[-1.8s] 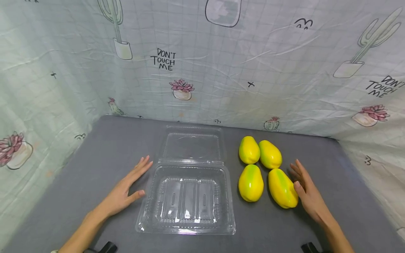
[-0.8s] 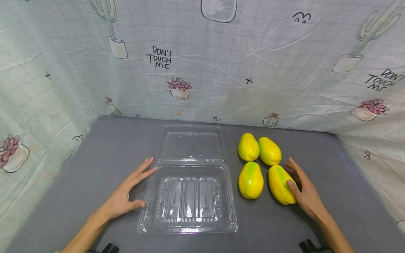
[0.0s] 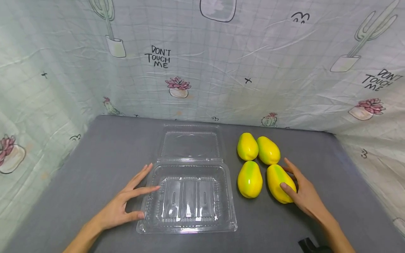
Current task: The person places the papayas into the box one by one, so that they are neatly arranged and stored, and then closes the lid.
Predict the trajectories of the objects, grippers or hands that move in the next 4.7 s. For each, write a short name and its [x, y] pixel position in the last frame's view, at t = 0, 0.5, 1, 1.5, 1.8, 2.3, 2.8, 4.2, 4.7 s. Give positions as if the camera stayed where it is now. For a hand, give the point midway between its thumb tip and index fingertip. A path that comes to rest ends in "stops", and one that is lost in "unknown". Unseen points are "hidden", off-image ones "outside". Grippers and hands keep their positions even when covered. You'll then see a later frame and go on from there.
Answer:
yellow-green papaya: [281, 184] [281, 184] [282, 185] [283, 183] [285, 180] [281, 176] [273, 169] [232, 164] [216, 167]
right hand: [282, 173] [279, 175] [280, 176] [284, 176] [287, 174] [286, 172] [279, 167] [236, 166] [219, 169]

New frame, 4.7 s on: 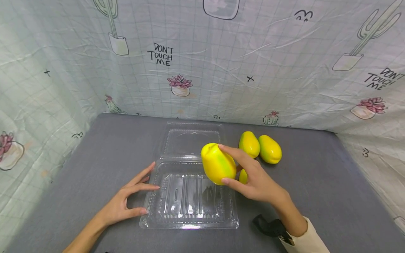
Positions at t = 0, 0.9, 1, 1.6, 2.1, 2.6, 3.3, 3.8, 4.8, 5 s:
yellow-green papaya: [218, 164] [192, 165] [192, 165] [181, 172] [177, 167] [173, 172] [173, 177] stops
right hand: [222, 166] [194, 166] [194, 167] [180, 172] [174, 167] [170, 172] [168, 177] [169, 179] [169, 175] [169, 175]

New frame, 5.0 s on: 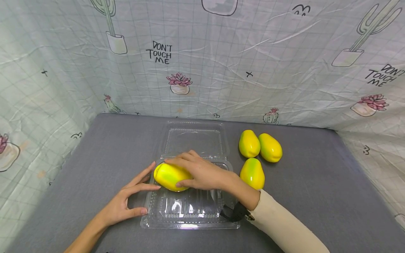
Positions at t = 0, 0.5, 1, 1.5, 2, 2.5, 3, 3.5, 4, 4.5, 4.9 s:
right hand: [169, 175] [169, 174] [173, 168] [190, 159] [213, 157] [237, 162] [251, 167] [257, 169] [258, 170] [253, 173] [251, 173]

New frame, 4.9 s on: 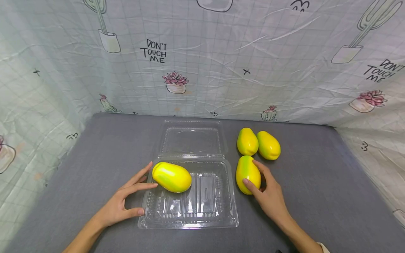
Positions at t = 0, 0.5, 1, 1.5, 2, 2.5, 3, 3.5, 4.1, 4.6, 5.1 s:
yellow-green papaya: [248, 175] [250, 175] [250, 175] [251, 172] [251, 170] [245, 163] [234, 161] [223, 163] [212, 170] [207, 176] [206, 177]
right hand: [249, 172] [249, 173] [249, 173] [251, 173] [252, 171] [247, 167] [236, 165] [225, 168] [213, 176] [207, 181] [205, 182]

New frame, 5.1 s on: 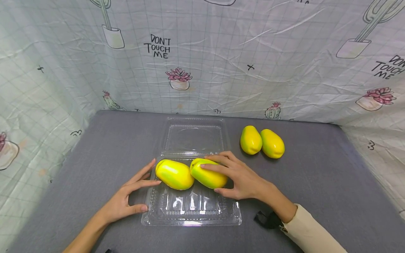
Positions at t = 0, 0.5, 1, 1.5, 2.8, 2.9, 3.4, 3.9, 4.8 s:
right hand: [208, 180] [207, 179] [207, 179] [207, 178] [208, 176] [209, 175] [215, 172] [227, 164] [255, 147]

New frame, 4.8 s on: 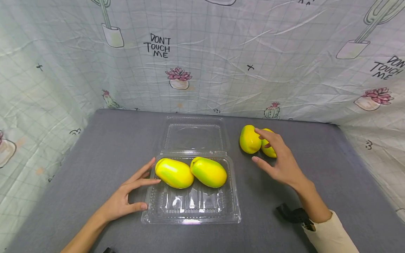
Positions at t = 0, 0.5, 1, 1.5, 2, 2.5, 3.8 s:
right hand: [255, 147] [270, 140] [283, 136] [287, 135] [283, 137] [279, 139] [274, 142]

